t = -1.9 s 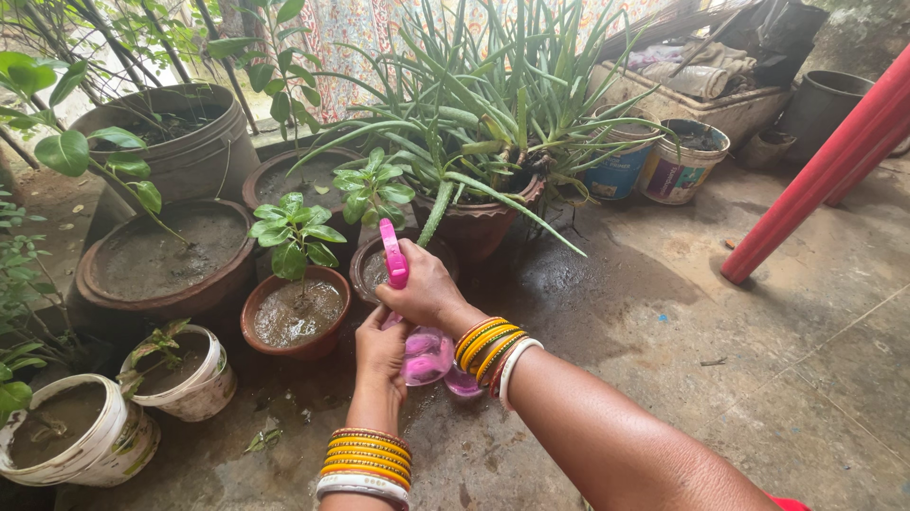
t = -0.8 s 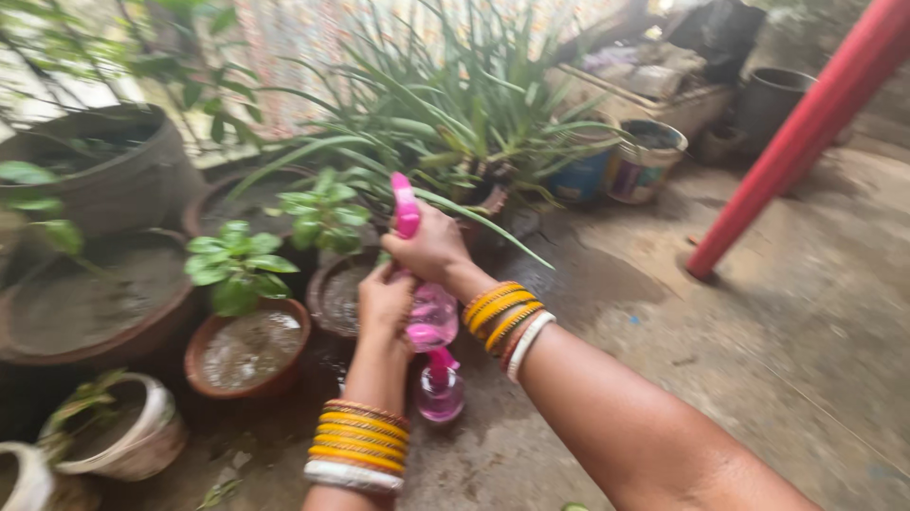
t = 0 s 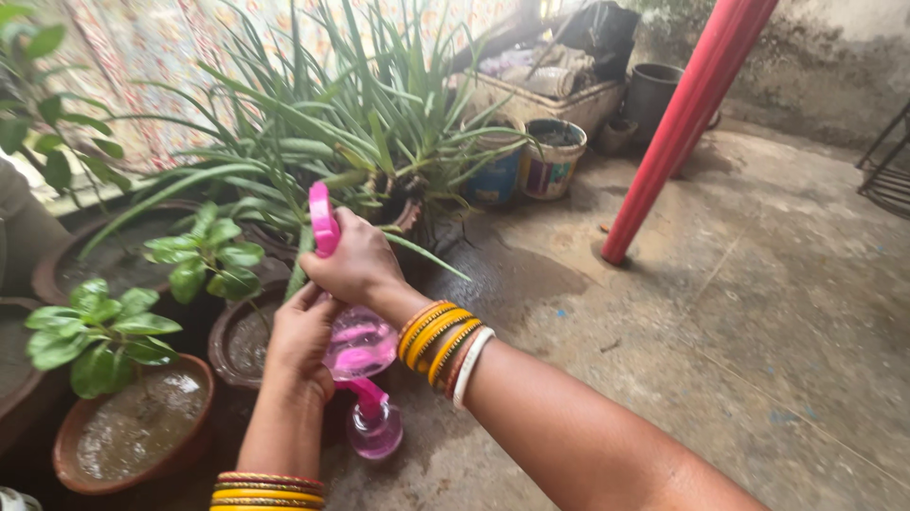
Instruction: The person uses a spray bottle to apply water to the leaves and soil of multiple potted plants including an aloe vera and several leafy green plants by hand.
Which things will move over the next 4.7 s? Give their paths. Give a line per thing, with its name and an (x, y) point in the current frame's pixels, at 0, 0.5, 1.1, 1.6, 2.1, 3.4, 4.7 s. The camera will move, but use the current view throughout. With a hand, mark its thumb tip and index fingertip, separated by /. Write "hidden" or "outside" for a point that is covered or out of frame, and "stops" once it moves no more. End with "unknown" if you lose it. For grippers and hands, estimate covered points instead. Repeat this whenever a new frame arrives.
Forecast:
pink translucent spray bottle: (354, 325) (344, 325) (335, 328) (333, 332) (340, 334) (324, 337) (349, 332)
left hand: (345, 285)/(349, 270) (339, 286)/(339, 268) (327, 288)/(328, 272) (326, 291)/(330, 277) (329, 293)/(333, 278) (313, 298)/(313, 278) (342, 292)/(345, 278)
right hand: (303, 254)/(327, 235) (296, 253)/(315, 230) (285, 260)/(308, 240) (282, 266)/(304, 244) (289, 265)/(311, 243) (267, 268)/(286, 242) (299, 266)/(320, 243)

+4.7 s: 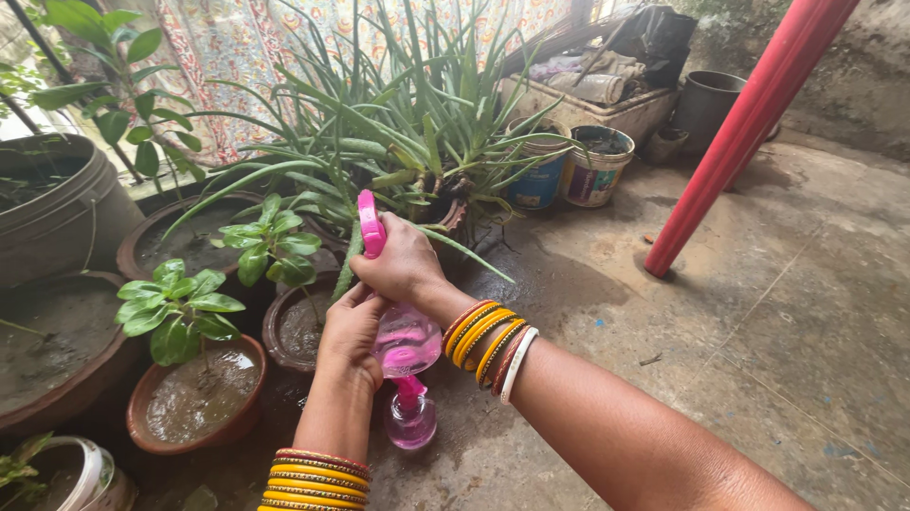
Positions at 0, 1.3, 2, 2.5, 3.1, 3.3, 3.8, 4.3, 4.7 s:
pink translucent spray bottle: (398, 324) (341, 380) (337, 397) (347, 390) (335, 396) (309, 419) (282, 445) (262, 462) (264, 461)
left hand: (394, 285)/(396, 271) (330, 339)/(330, 322) (320, 355)/(321, 337) (335, 352)/(332, 333) (317, 359)/(314, 342) (290, 379)/(287, 364) (261, 404)/(260, 392) (240, 419)/(241, 407) (238, 419)/(239, 404)
right hand: (356, 257)/(376, 236) (283, 322)/(300, 300) (277, 340)/(294, 315) (290, 336)/(307, 309) (269, 343)/(284, 318) (237, 375)/(246, 344) (203, 407)/(214, 370) (177, 412)/(196, 377) (178, 421)/(198, 382)

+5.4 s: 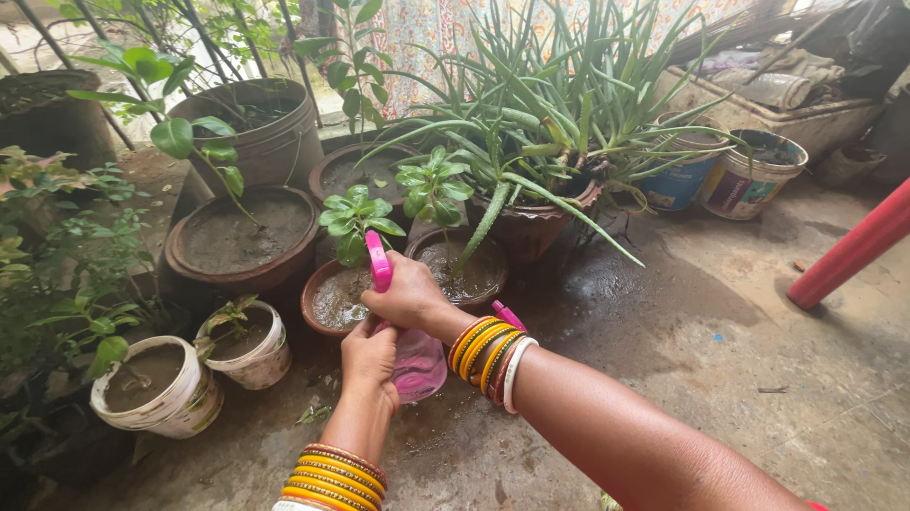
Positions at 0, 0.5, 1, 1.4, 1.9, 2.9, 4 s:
pink translucent spray bottle: (411, 349) (410, 358) (406, 366) (407, 362) (406, 351) (480, 326) (481, 328)
left hand: (401, 314)/(398, 300) (400, 321)/(401, 311) (398, 332)/(397, 321) (399, 330)/(400, 318) (397, 317)/(392, 300) (479, 294)/(473, 277) (476, 294)/(469, 278)
right hand: (367, 294)/(381, 269) (364, 307)/(378, 286) (362, 316)/(378, 298) (365, 310)/(381, 288) (362, 295)/(375, 271) (445, 265)/(461, 244) (443, 270)/(457, 249)

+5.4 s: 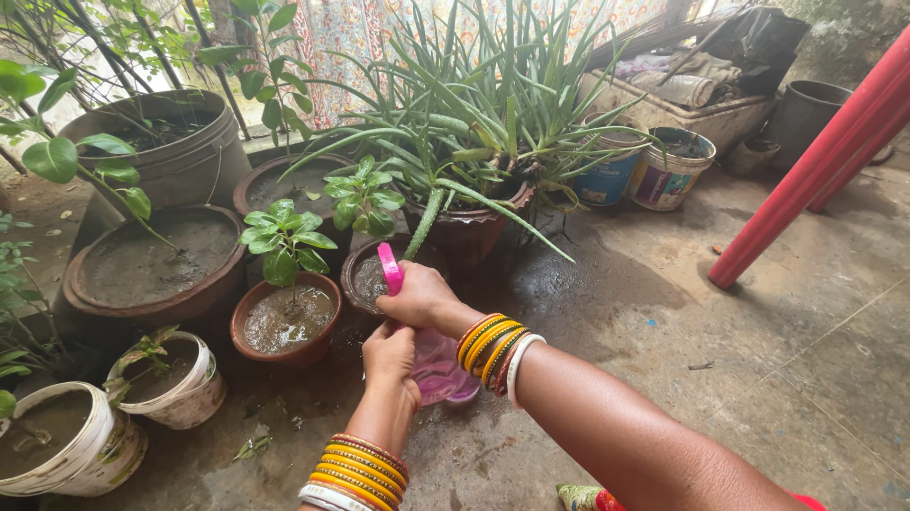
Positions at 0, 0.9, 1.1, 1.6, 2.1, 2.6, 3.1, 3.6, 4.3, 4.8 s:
pink translucent spray bottle: (428, 349) (397, 346) (364, 351) (290, 376) (280, 408) (254, 443) (246, 445) (251, 449) (185, 487) outside
left hand: (414, 314)/(416, 304) (390, 309)/(385, 292) (355, 312)/(351, 293) (270, 337)/(263, 320) (253, 371)/(256, 358) (229, 413)/(230, 400) (221, 418)/(221, 405) (231, 416)/(228, 405) (160, 461)/(144, 448) (126, 491)/(109, 471)
right hand: (382, 302)/(392, 283) (350, 289)/(364, 264) (311, 295)/(327, 270) (220, 328)/(233, 295) (202, 372)/(210, 343) (171, 413)/(182, 386) (160, 423)/(173, 389) (166, 426)/(181, 395) (75, 478)/(74, 438) (39, 507)/(48, 460)

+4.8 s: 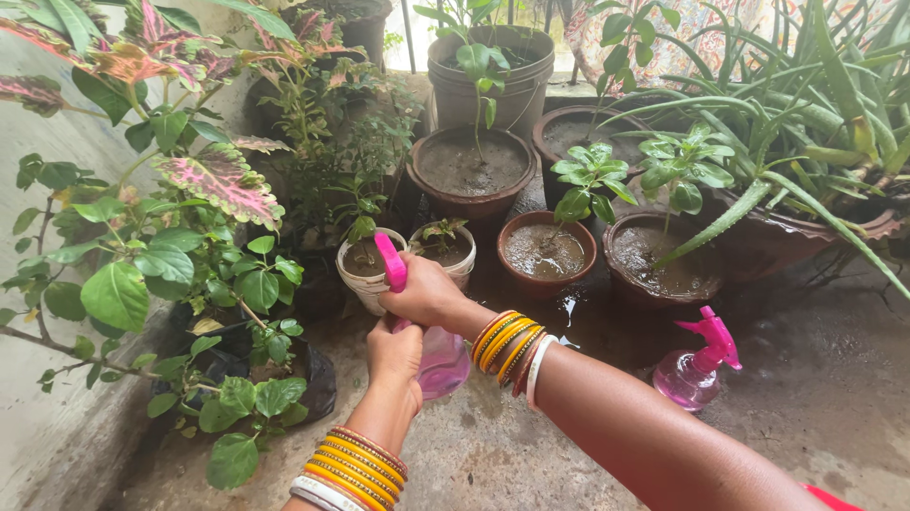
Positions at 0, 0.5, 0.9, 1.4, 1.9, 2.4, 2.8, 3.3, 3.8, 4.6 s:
pink translucent spray bottle: (434, 345) (442, 343) (467, 340) (469, 342) (472, 341) (495, 341) (540, 320) (626, 312) (629, 319) (617, 328)
left hand: (426, 318)/(416, 299) (435, 315)/(425, 300) (462, 305)/(455, 292) (467, 307)/(461, 296) (469, 311)/(462, 296) (490, 307)/(490, 298) (538, 290)/(536, 275) (628, 279)/(627, 261) (631, 273)/(628, 265) (615, 298)/(613, 281)
right hand: (386, 298)/(392, 272) (395, 294)/(402, 264) (422, 289)/(434, 266) (428, 290)/(440, 274) (434, 289)/(448, 270) (450, 286)/(469, 273) (508, 260)/(522, 245) (598, 243)/(615, 222) (598, 254)/(613, 229) (584, 268)/(599, 253)

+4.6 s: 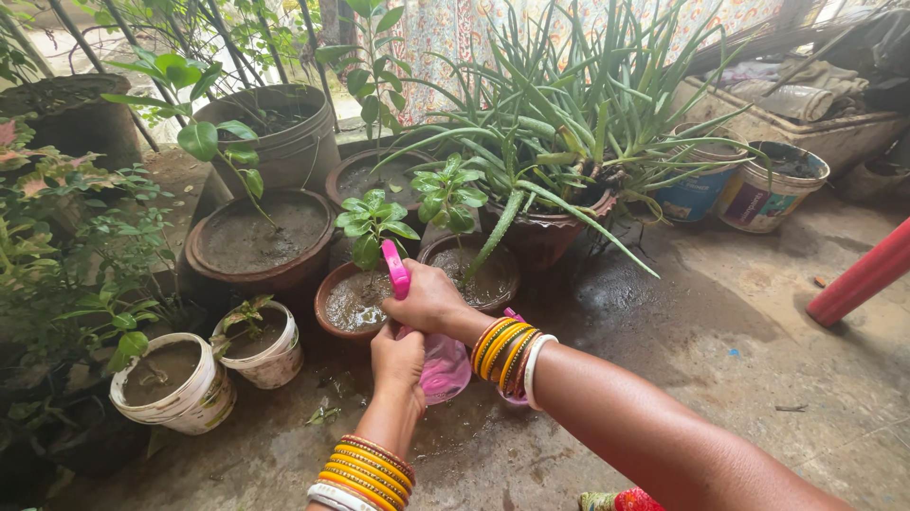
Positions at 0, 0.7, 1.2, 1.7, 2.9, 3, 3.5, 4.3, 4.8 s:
pink translucent spray bottle: (437, 349) (465, 342) (512, 338) (503, 338) (501, 351) (500, 352) (500, 360) (492, 345) (487, 339)
left hand: (424, 323)/(421, 306) (456, 315)/(452, 293) (504, 305)/(498, 288) (502, 309)/(499, 292) (492, 324)/(492, 306) (490, 328)/(490, 311) (489, 338)/(493, 321) (492, 315)/(490, 297) (483, 308)/(480, 293)
right hand: (388, 304)/(401, 284) (422, 287)/(435, 266) (464, 284)/(479, 254) (466, 279)/(479, 262) (463, 294)/(475, 280) (463, 299)/(474, 284) (463, 308)/(471, 297) (458, 284)/(471, 268) (452, 277)/(470, 265)

